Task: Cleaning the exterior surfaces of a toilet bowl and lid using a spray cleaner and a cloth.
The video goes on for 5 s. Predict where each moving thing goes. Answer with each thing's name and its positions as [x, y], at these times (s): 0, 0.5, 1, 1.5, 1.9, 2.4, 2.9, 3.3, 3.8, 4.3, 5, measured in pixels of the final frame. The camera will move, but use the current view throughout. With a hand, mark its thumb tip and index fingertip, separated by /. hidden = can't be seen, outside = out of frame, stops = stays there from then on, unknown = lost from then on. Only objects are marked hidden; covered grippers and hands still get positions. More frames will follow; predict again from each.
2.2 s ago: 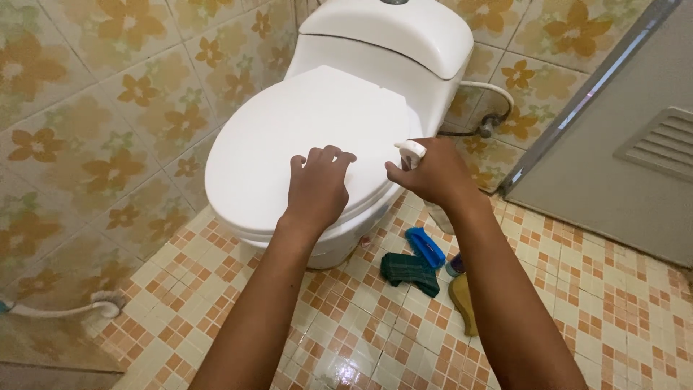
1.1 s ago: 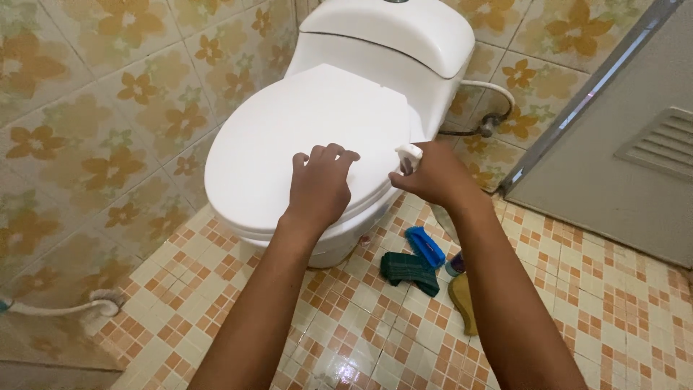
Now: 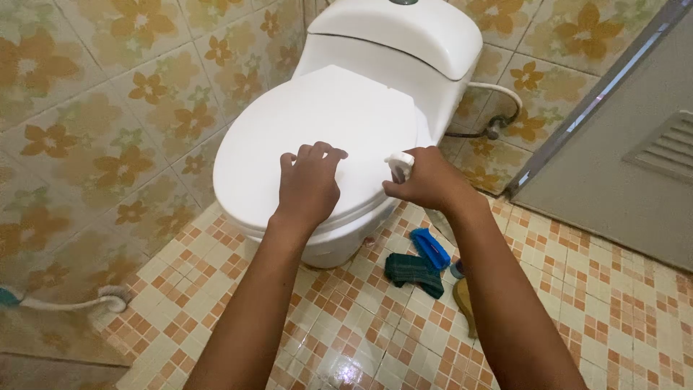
clear spray bottle with white trigger head: [424, 196] [419, 202] [408, 201] [381, 200] [349, 203] [328, 204] [325, 206] [335, 203] [401, 193] [452, 188] [451, 188]
left hand: [322, 175]/[342, 156] [319, 175]/[339, 157] [316, 178]/[334, 159] [290, 180]/[310, 159] [262, 185]/[282, 165] [215, 190]/[238, 171] [210, 187]/[232, 167] [239, 187]/[259, 158] [314, 174]/[333, 146] [366, 172]/[388, 144] [359, 175]/[383, 146]
right hand: [386, 191]/[397, 175] [380, 196]/[390, 179] [367, 200]/[376, 181] [344, 203]/[349, 180] [313, 207]/[316, 186] [288, 210]/[292, 188] [287, 216]/[290, 193] [304, 201]/[296, 185] [358, 169]/[379, 169] [415, 153]/[431, 148] [414, 157]/[430, 149]

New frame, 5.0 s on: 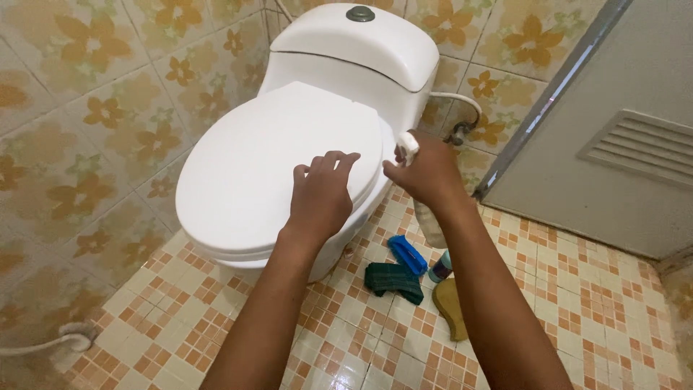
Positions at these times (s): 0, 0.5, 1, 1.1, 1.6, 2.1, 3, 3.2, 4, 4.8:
clear spray bottle with white trigger head: [422, 193] [403, 198] [409, 191] [410, 192] [407, 191] [410, 189] [416, 189] stops
left hand: [333, 186]/[354, 157] [348, 183]/[347, 142] [340, 183]/[339, 143] [338, 183]/[337, 143] [336, 182]/[336, 143] [335, 182]/[334, 146] [349, 185]/[355, 148] [351, 183]/[358, 148] [352, 183]/[359, 147] [346, 187]/[352, 153]
right hand: [384, 165]/[399, 157] [363, 173]/[380, 165] [373, 164]/[386, 164] [374, 163]/[387, 165] [368, 166]/[380, 158] [372, 162]/[386, 162] [381, 157]/[395, 158] stops

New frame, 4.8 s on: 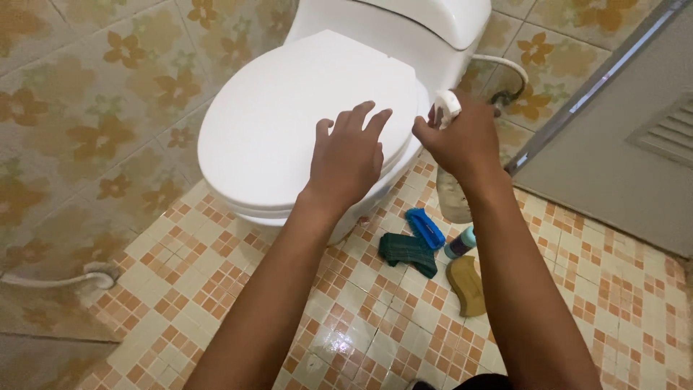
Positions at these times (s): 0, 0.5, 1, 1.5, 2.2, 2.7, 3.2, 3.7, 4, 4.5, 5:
clear spray bottle with white trigger head: [453, 161] [408, 161] [364, 172] [344, 183] [346, 197] [349, 193] [357, 188] [354, 178] [361, 173] [369, 178] [371, 181]
left hand: [375, 149]/[386, 111] [333, 156]/[339, 125] [283, 149]/[283, 129] [241, 137]/[240, 120] [238, 139]/[236, 123] [254, 144]/[254, 129] [264, 145]/[265, 129] [253, 140]/[254, 125] [260, 141]/[260, 124] [276, 142]/[276, 121] [272, 139]/[275, 122]
right hand: [419, 122]/[434, 118] [369, 127]/[385, 131] [317, 148]/[333, 143] [297, 165]/[314, 164] [296, 198]/[308, 185] [300, 192]/[312, 178] [307, 170]/[320, 165] [309, 155]/[318, 147] [318, 143]/[331, 138] [322, 158]/[336, 149] [319, 162]/[329, 142]

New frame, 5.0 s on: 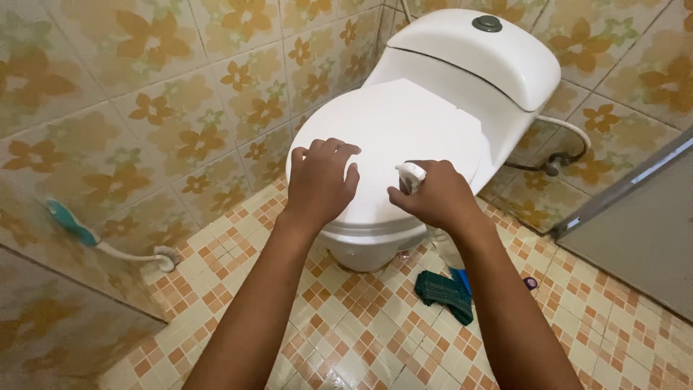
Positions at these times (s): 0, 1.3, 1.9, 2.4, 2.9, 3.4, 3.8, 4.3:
clear spray bottle with white trigger head: [435, 219] [450, 225] [542, 240] [569, 266] [620, 306] [571, 322] [541, 328] [537, 324]
left hand: [352, 168]/[357, 153] [397, 159]/[404, 142] [533, 193]/[552, 167] [572, 237]/[595, 210] [614, 294]/[624, 264] [576, 318]/[595, 291] [562, 316]/[576, 287] [562, 309]/[568, 278]
right hand: [390, 194]/[400, 177] [409, 188]/[414, 172] [523, 194]/[523, 180] [561, 225]/[570, 216] [637, 267]/[632, 269] [580, 299]/[585, 295] [544, 313]/[550, 306] [544, 313]/[558, 306]

